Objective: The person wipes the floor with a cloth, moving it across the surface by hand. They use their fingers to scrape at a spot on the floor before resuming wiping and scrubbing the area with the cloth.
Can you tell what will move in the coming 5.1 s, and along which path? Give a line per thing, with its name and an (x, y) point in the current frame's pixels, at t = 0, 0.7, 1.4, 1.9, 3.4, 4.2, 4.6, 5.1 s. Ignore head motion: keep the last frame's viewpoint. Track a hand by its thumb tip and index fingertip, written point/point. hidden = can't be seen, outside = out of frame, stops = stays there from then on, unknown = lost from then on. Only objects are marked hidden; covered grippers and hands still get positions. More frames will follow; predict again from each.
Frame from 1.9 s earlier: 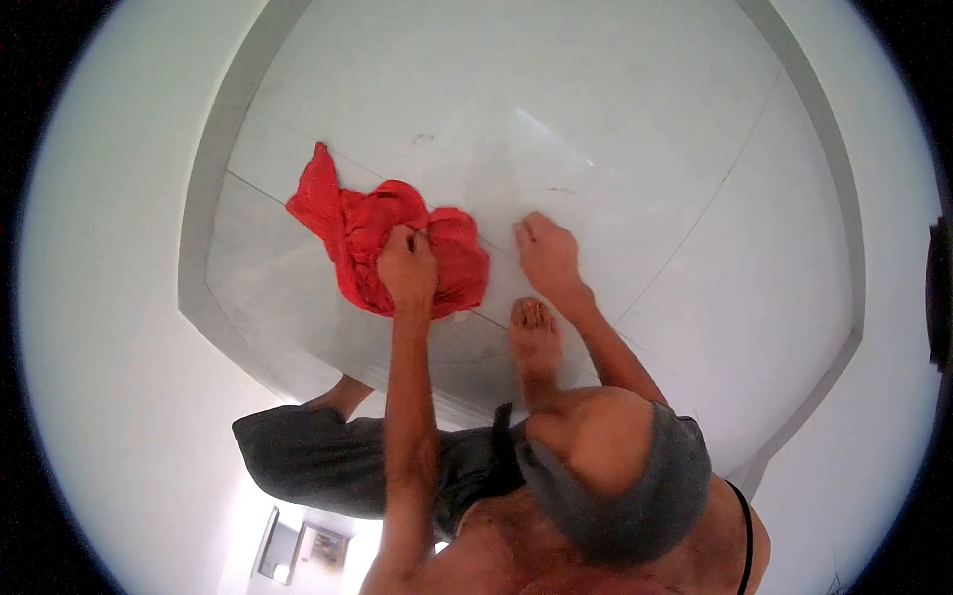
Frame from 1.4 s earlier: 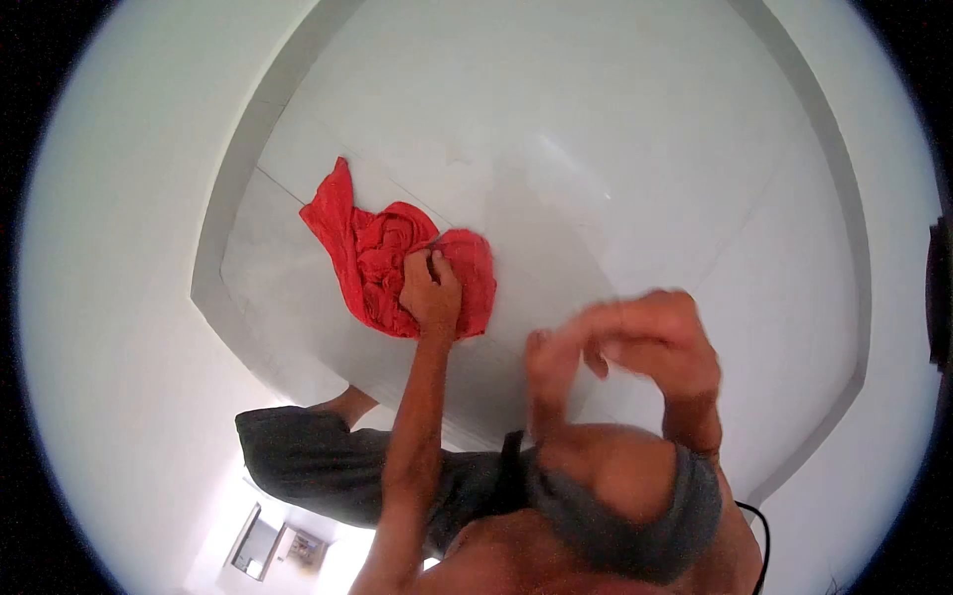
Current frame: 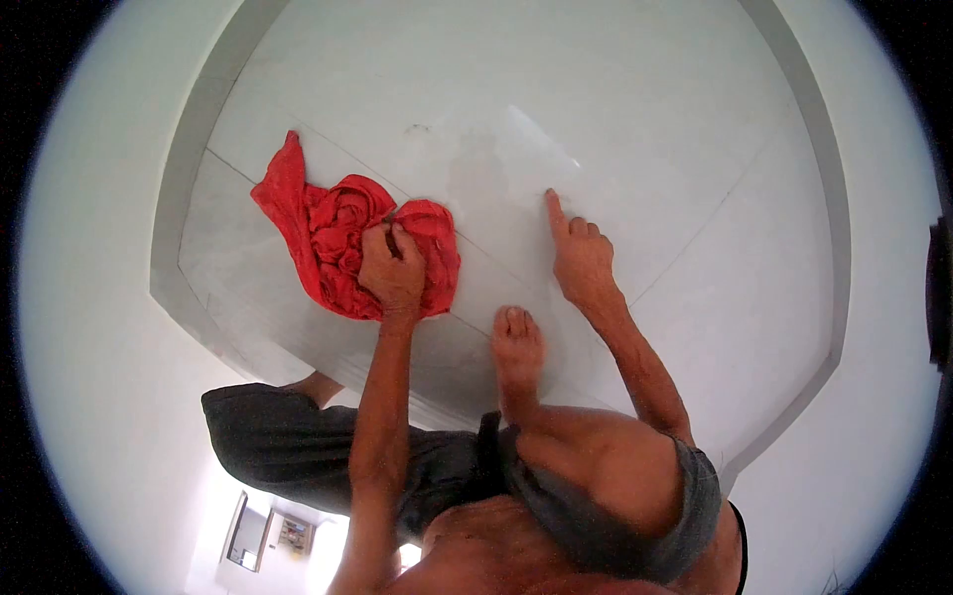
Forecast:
red cloth: (353, 242) (353, 243) (386, 241) (399, 234) (389, 218) (330, 238) (306, 255) (306, 256)
left hand: (397, 227)/(390, 228) (397, 226)/(388, 223) (505, 229)/(498, 224) (534, 232)/(522, 221) (483, 176)/(466, 187) (361, 190)/(353, 200) (336, 195)/(333, 210) (336, 200)/(332, 212)
right hand: (569, 251)/(555, 194) (570, 266)/(570, 203) (527, 236)/(525, 228) (552, 223)/(562, 234) (502, 189)/(509, 187) (431, 167)/(434, 165) (448, 415)/(441, 409) (491, 137)/(416, 139)

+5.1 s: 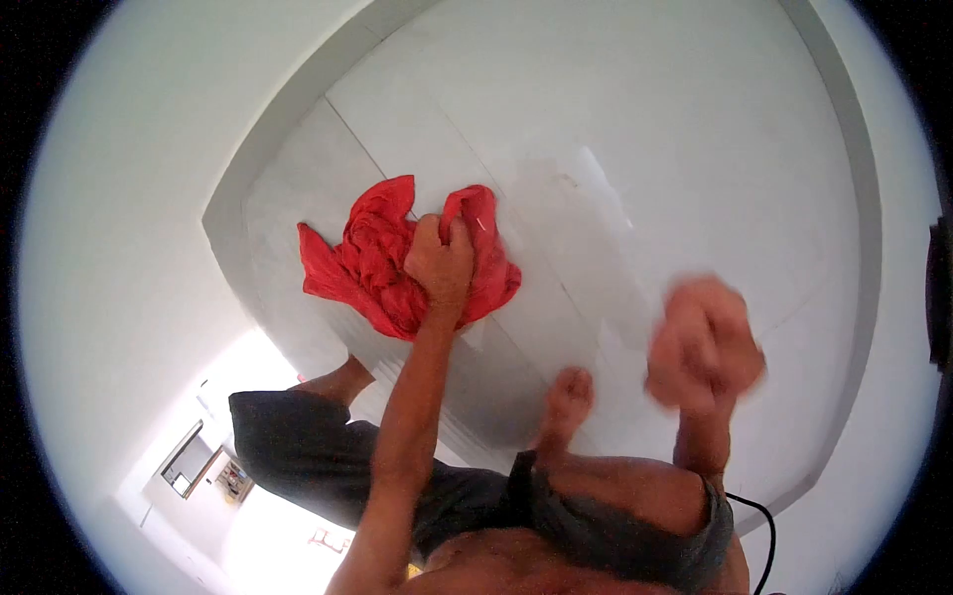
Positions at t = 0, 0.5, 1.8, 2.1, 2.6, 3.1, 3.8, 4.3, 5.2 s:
red cloth: (402, 260) (401, 261) (415, 282) (422, 276) (432, 276) (418, 273) (430, 271) stops
left hand: (454, 217)/(444, 227) (456, 217)/(446, 229) (547, 237)/(544, 228) (582, 213)/(565, 211) (581, 193)/(563, 195) (538, 176)/(521, 185) (603, 218)/(599, 216) (588, 212)/(579, 213) (558, 178)/(543, 193)
right hand: (710, 318)/(654, 284) (593, 224)/(572, 172) (564, 244)/(573, 217) (601, 220)/(610, 220) (599, 205)/(604, 211) (547, 189)/(558, 191) (622, 229)/(628, 229) (605, 233)/(611, 229) (576, 198)/(580, 194)

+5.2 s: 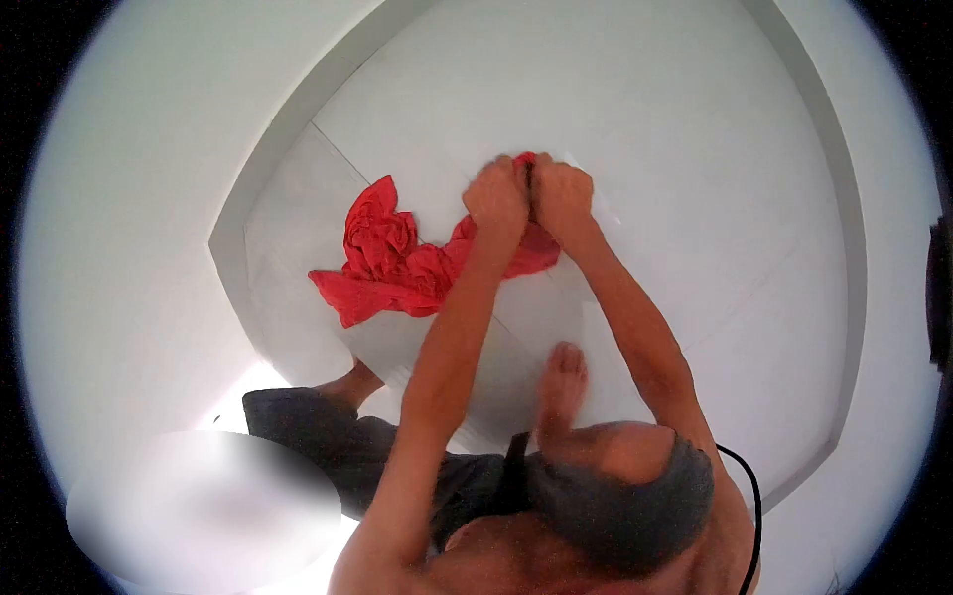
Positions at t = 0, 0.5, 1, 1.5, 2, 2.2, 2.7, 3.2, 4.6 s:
red cloth: (415, 265) (401, 260) (383, 292) (569, 260) (385, 201) (374, 199) (508, 209) (354, 192) (294, 258)
left hand: (519, 163)/(509, 179) (482, 177)/(473, 180) (434, 285)/(407, 275) (625, 300)/(630, 285) (431, 211)/(425, 200) (417, 190)/(407, 180) (569, 263)/(568, 257) (381, 227)/(380, 212) (286, 300)/(292, 276)
right hand: (539, 179)/(542, 176) (502, 186)/(503, 181) (456, 308)/(448, 283) (617, 324)/(631, 304) (453, 262)/(443, 229) (449, 250)/(443, 209) (538, 302)/(579, 280) (393, 275)/(395, 241) (271, 317)/(286, 310)

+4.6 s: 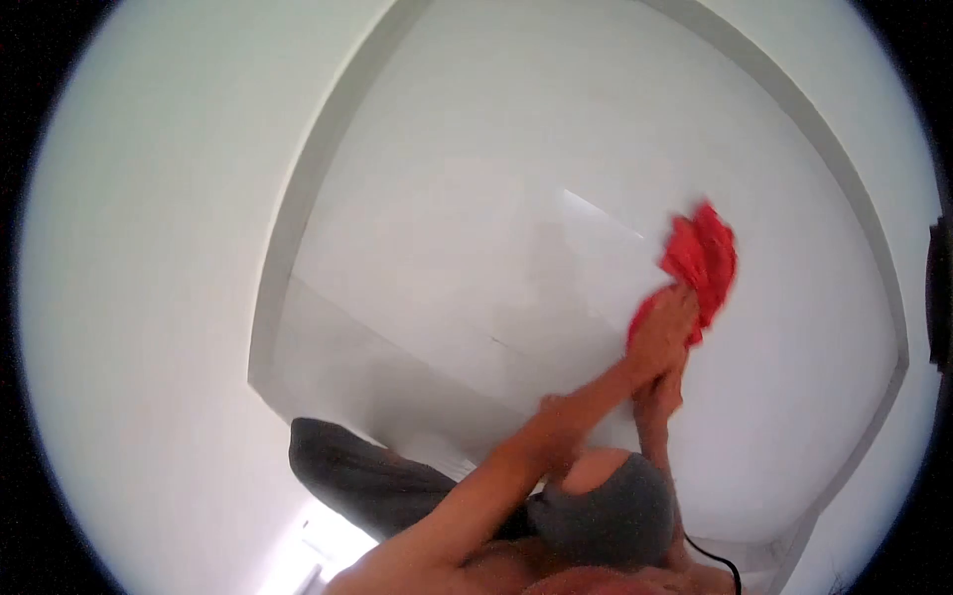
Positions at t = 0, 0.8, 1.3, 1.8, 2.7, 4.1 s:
red cloth: (692, 275) (185, 169) (479, 283) (565, 344) (665, 441) (502, 279)
left hand: (688, 326)/(697, 295) (173, 203)/(173, 197) (501, 363)/(496, 339) (517, 360)/(523, 337) (441, 356)/(435, 335) (384, 250)/(384, 214)
right hand: (644, 361)/(679, 340) (175, 220)/(172, 203) (496, 401)/(513, 371) (519, 378)/(544, 352) (651, 421)/(659, 414) (483, 302)/(483, 272)

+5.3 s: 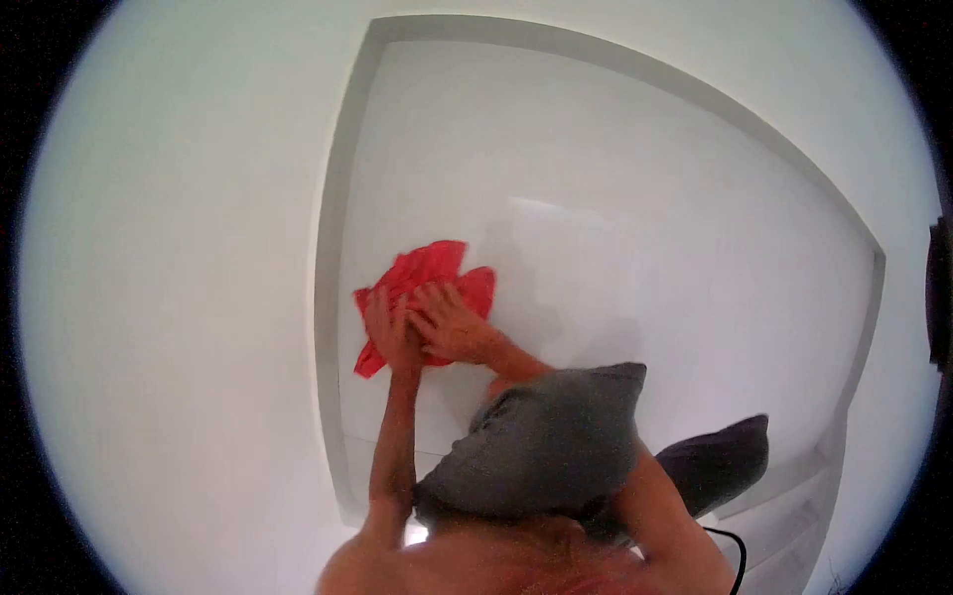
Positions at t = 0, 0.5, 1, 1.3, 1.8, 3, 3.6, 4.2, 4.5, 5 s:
red cloth: (423, 295) (403, 317) (492, 222) (669, 269) (567, 266) (692, 273) (619, 345) (632, 351) (621, 368) (629, 374)
left hand: (417, 309)/(409, 292) (401, 343)/(384, 323) (483, 246)/(480, 229) (681, 296)/(686, 282) (555, 277)/(559, 262) (693, 296)/(701, 283) (589, 367)/(611, 335) (626, 361)/(647, 342) (623, 392)/(642, 378) (632, 401)/(648, 388)
right hand: (428, 348)/(415, 309) (411, 348)/(397, 325) (497, 260)/(496, 242) (672, 307)/(680, 291) (564, 286)/(571, 277) (682, 297)/(693, 293) (609, 381)/(630, 349) (630, 376)/(647, 364) (617, 404)/(636, 393) (624, 409)/(641, 398)

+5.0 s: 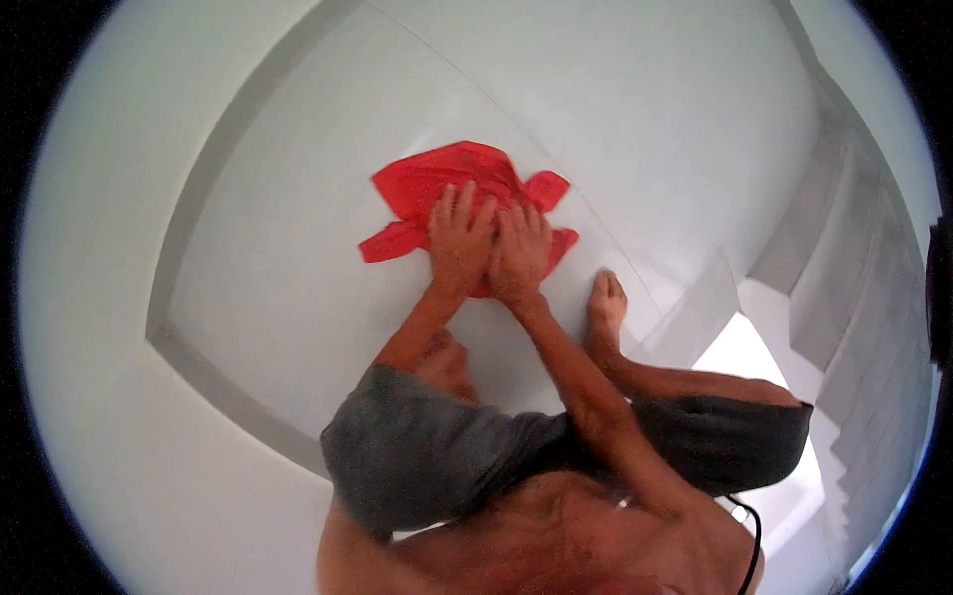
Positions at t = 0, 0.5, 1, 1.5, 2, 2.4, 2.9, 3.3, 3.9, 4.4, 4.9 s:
red cloth: (462, 205) (323, 289) (291, 388) (308, 289) (497, 184) (400, 397) (413, 394) (582, 134) (473, 245) (385, 364) (372, 369)
left hand: (494, 223)/(491, 198) (344, 300)/(316, 290) (290, 389)/(270, 388) (313, 258)/(297, 251) (507, 189)/(496, 163) (410, 402)/(383, 400) (404, 384)/(380, 386) (604, 122)/(589, 102) (469, 279)/(463, 237) (390, 360)/(355, 350) (371, 372)/(340, 361)
right hand: (499, 236)/(506, 211) (348, 307)/(330, 284) (324, 396)/(291, 389) (347, 294)/(319, 281) (519, 235)/(514, 199) (454, 419)/(418, 404) (449, 399)/(417, 385) (632, 175)/(626, 149) (468, 317)/(482, 267) (419, 369)/(409, 359) (438, 201)/(449, 198)

